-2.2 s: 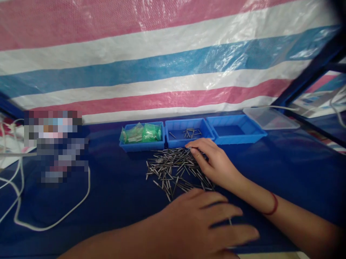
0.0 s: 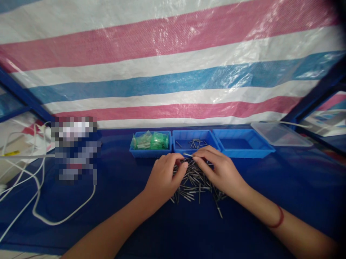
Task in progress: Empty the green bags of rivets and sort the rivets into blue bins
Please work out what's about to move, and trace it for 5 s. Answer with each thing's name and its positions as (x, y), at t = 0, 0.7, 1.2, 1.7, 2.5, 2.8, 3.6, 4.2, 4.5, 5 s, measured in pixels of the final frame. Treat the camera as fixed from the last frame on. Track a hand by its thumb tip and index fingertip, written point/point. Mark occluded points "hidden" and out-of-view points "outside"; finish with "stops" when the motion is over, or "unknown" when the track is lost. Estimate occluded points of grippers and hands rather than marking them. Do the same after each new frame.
metal rivet: hidden hidden hidden (189, 164) (190, 163) (196, 170) hidden hidden hidden hidden
left hand: (185, 165)/(184, 161) (187, 179)/(184, 176) (187, 177)/(184, 174) (188, 165)/(188, 162) (187, 164)/(189, 161) (193, 168)/(195, 170) (183, 179)/(181, 178) (185, 168)/(185, 172) (189, 170)/(190, 173) (185, 171)/(187, 172)
right hand: (197, 159)/(192, 160) (193, 172)/(193, 177) (191, 174)/(192, 177) (193, 165)/(191, 169) (194, 168)/(195, 167) (196, 176)/(198, 174) (201, 157)/(201, 153) (192, 170)/(194, 173) (194, 167)/(196, 170) (199, 166)/(196, 169)

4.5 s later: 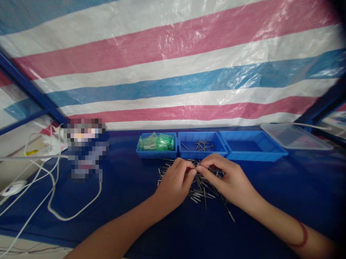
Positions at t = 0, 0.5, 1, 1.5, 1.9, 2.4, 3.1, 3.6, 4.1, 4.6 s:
metal rivet: hidden hidden hidden hidden (193, 174) (193, 172) (202, 146) hidden hidden hidden
left hand: (195, 172)/(195, 174) (191, 172)/(193, 174) (191, 175)/(192, 177) (192, 175)/(192, 178) (198, 179)/(196, 181) (198, 179)/(193, 182) (189, 167)/(189, 167) (193, 186)/(191, 185) (190, 181)/(188, 181) (189, 182)/(187, 183)
right hand: (200, 169)/(201, 171) (205, 168)/(202, 170) (200, 176)/(201, 179) (202, 176)/(202, 181) (196, 172)/(196, 176) (196, 175)/(195, 176) (209, 151)/(204, 151) (201, 165)/(197, 164) (197, 175)/(196, 179) (195, 180)/(194, 183)

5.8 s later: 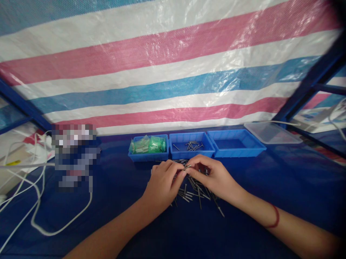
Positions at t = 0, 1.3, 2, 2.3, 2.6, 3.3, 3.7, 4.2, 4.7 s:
metal rivet: hidden hidden hidden (184, 170) (184, 170) (183, 168) (194, 141) hidden hidden
left hand: (184, 173)/(184, 173) (188, 186)/(192, 184) (187, 181)/(184, 183) (181, 171)/(181, 173) (182, 172)/(185, 172) (180, 171)/(180, 170) (180, 171)/(182, 168) (186, 187)/(184, 182) (182, 178)/(179, 178)
right hand: (187, 169)/(187, 169) (194, 162)/(193, 167) (191, 169)/(189, 173) (185, 175)/(183, 174) (186, 173)/(183, 171) (187, 170)/(185, 171) (198, 148)/(196, 147) (190, 167)/(186, 164) (185, 179)/(184, 181)

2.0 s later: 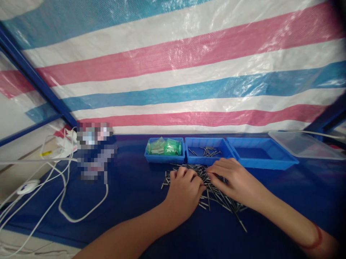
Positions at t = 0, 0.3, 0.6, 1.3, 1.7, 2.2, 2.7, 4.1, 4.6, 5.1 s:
metal rivet: hidden (203, 175) (203, 175) (202, 172) (215, 146) hidden hidden hidden hidden hidden
left hand: (205, 186)/(202, 188) (199, 175)/(199, 177) (201, 177)/(204, 177) (199, 175)/(199, 174) (199, 175)/(200, 172) (203, 192)/(201, 187) (199, 182)/(196, 182) (205, 175)/(201, 178) (203, 174)/(203, 173) (205, 174)/(205, 185)
right hand: (210, 174)/(207, 178) (205, 180)/(202, 179) (206, 178)/(201, 176) (207, 175)/(204, 175) (219, 154)/(216, 152) (210, 172)/(205, 168) (203, 184)/(202, 186) (204, 178)/(200, 181) (205, 179)/(204, 181) (211, 181)/(208, 180)

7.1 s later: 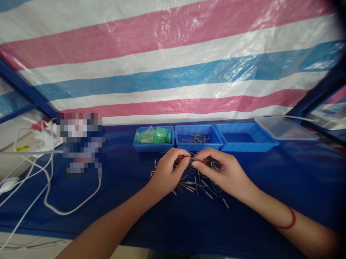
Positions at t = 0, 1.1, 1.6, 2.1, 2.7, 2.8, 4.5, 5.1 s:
left hand: (189, 159)/(190, 161) (185, 178)/(182, 176) (185, 172)/(183, 173) (188, 168)/(184, 169) (189, 161)/(192, 161) (191, 162)/(194, 162) (180, 156)/(184, 155) (178, 155)/(182, 154)
right hand: (195, 164)/(196, 164) (196, 155)/(192, 152) (191, 165)/(189, 168) (193, 164)/(191, 169) (194, 160)/(193, 163) (194, 160)/(193, 162) unknown

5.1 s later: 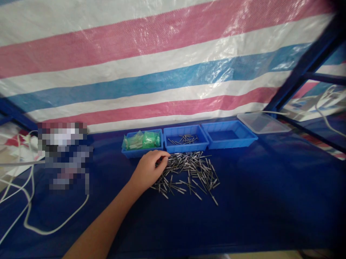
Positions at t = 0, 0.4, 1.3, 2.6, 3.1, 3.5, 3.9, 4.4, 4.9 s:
pile of metal rivets: (187, 173) (187, 173) (183, 173) (180, 174) stops
metal rivet: hidden hidden hidden hidden hidden (146, 170) (146, 170) (151, 160) hidden
left hand: (167, 159)/(171, 158) (171, 171)/(172, 169) (182, 199)/(175, 165) (179, 179)/(183, 165) (181, 172)/(181, 168) (181, 171)/(183, 169) (181, 171)/(185, 172) (147, 159)/(153, 158) (165, 168)/(169, 169)

